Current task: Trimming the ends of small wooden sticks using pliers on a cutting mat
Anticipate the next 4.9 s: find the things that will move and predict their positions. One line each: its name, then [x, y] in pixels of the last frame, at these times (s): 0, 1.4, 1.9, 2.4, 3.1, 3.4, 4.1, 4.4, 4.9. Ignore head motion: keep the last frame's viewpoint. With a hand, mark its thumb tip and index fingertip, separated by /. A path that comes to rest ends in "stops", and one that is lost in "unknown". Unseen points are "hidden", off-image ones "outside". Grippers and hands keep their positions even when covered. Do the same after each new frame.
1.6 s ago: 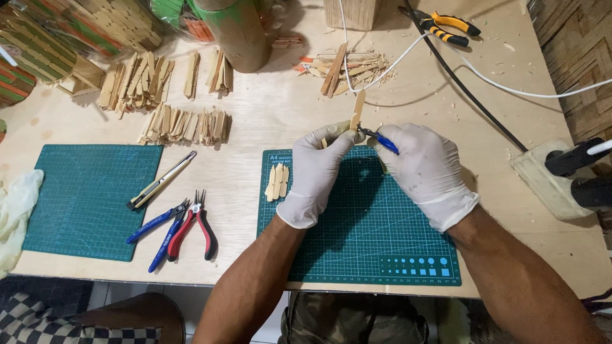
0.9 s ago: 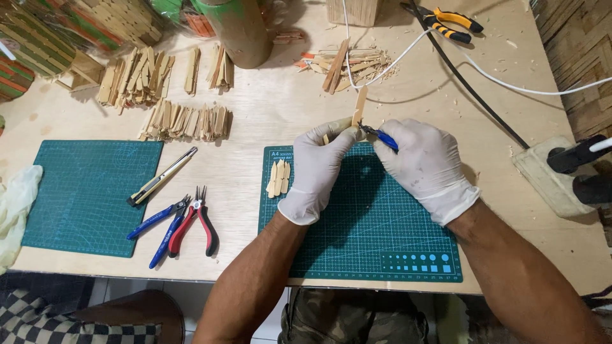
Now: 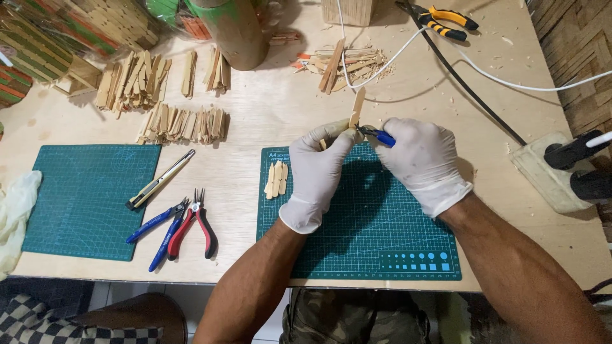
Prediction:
notched wooden stick: [356, 111] [364, 117] [363, 116] [367, 115] [366, 116] [367, 117] [366, 119] [367, 118] [369, 114]
left hand: [360, 133]/[357, 122] [352, 128]/[351, 111] [350, 130]/[351, 114] [352, 127]/[351, 109] [358, 124]/[358, 126] [357, 125]/[358, 127] [351, 127]/[353, 129] [350, 126]/[351, 126] [354, 123]/[352, 118]
right hand: [372, 140]/[387, 141] [376, 137]/[385, 138] [373, 142]/[387, 139] [372, 140]/[384, 138] [372, 141]/[384, 140] [373, 144]/[384, 138] [365, 137]/[389, 142] [369, 135]/[392, 141] [369, 139]/[381, 129]

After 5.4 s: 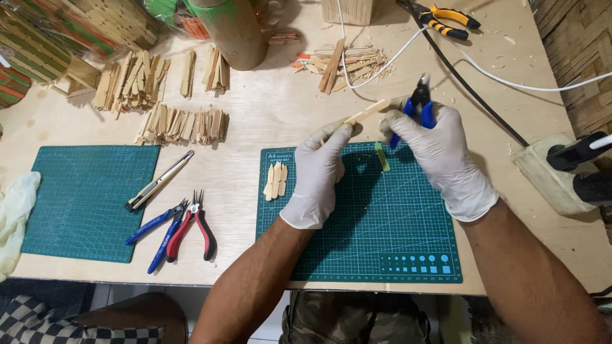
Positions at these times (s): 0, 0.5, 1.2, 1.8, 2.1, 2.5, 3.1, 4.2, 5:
blue-handled flush cutters: [419, 103] [427, 106] [412, 114] [396, 123] [399, 120] [394, 123] [412, 116] [415, 108] [429, 102]
notched wooden stick: [364, 114] [386, 138] [352, 121] [365, 124] [368, 124] [352, 129] [354, 133] [383, 133] [383, 133]
pointed wooden stick: [335, 149] [345, 153] [322, 141] [331, 143] [329, 138] [319, 136] [331, 133] [343, 151] [345, 156]
left hand: [355, 124]/[353, 121] [384, 148]/[382, 132] [357, 128]/[349, 116] [369, 134]/[359, 119] [354, 120]/[358, 113] [352, 120]/[348, 118] [359, 129]/[356, 121] [393, 153]/[385, 143] [382, 158]/[379, 151]
right hand: [376, 113]/[383, 117] [386, 123]/[401, 125] [397, 112]/[402, 77] [359, 148]/[372, 132] [361, 147]/[374, 122] [379, 126]/[388, 80] [391, 126]/[385, 111] [387, 119]/[389, 116] [392, 108]/[398, 110]

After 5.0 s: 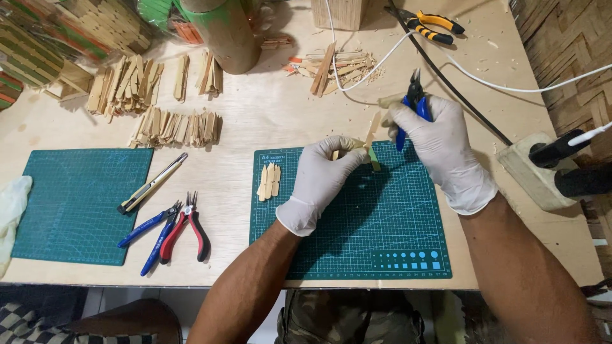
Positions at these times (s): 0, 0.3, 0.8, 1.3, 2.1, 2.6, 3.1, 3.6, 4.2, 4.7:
blue-handled flush cutters: [414, 101] [414, 100] [409, 102] [408, 102] [404, 105] [405, 102] [408, 107] [401, 117] [396, 115] [374, 139]
notched wooden stick: [372, 132] [343, 129] [266, 182] stops
pointed wooden stick: [336, 155] [307, 154] [234, 203] [236, 204] [306, 159] [353, 130] [375, 141] [374, 152] [368, 140] [346, 126]
left hand: [371, 156]/[368, 150] [348, 153]/[343, 148] [259, 196]/[260, 208] [261, 194]/[260, 204] [239, 194]/[254, 176] [362, 141]/[362, 119] [364, 150]/[372, 143] [376, 162]/[380, 160] [378, 155]/[376, 142] [353, 139]/[351, 125]
right hand: [379, 107]/[385, 109] [386, 105]/[391, 111] [388, 109]/[386, 107] [387, 109]/[385, 109] [383, 111]/[384, 118] [374, 105]/[375, 108] [378, 116]/[388, 123] [367, 127]/[374, 129] [369, 127]/[369, 125] [359, 143]/[357, 127]

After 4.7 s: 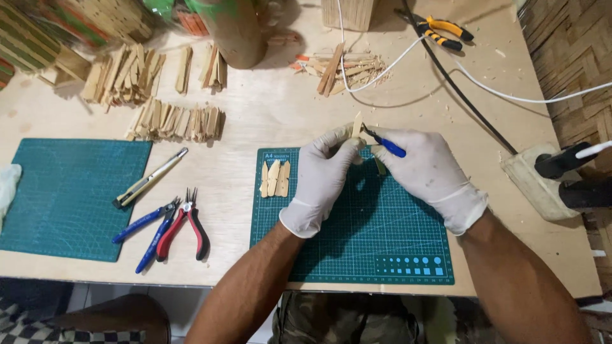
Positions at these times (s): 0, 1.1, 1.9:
right hand: [369, 146]/[367, 130] [364, 153]/[378, 158] [371, 138]/[394, 146]

